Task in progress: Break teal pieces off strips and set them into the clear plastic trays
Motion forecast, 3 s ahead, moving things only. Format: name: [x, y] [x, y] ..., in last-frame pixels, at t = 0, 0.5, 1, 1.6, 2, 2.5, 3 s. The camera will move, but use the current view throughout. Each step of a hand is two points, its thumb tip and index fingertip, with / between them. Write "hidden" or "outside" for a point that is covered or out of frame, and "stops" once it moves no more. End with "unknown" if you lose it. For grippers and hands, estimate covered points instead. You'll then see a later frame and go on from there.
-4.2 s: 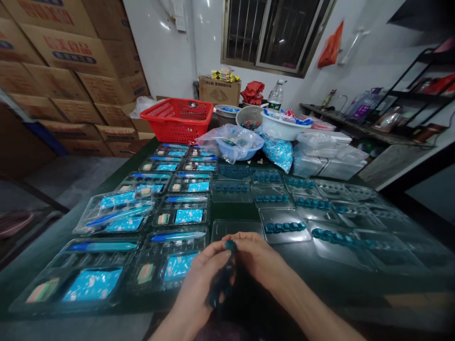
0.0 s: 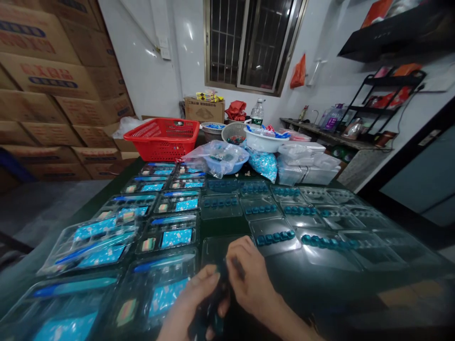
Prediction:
bunch of teal plastic strips: [213, 303] [195, 287] [179, 273] [198, 304] [188, 310] [193, 307] [204, 303]
right hand: [232, 262]/[228, 266] [265, 197]/[263, 200] [223, 133]/[219, 126] [235, 253]/[231, 247] [242, 258]/[237, 256] [244, 258]/[241, 258] [247, 260]/[238, 259]

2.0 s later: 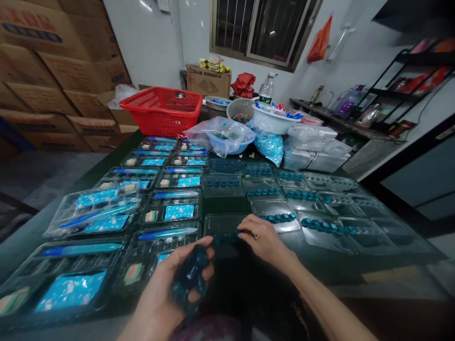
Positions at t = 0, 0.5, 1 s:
bunch of teal plastic strips: [190, 278] [195, 275] [205, 272]
left hand: [198, 244]/[208, 239] [204, 240]/[209, 240] [214, 241]/[218, 238]

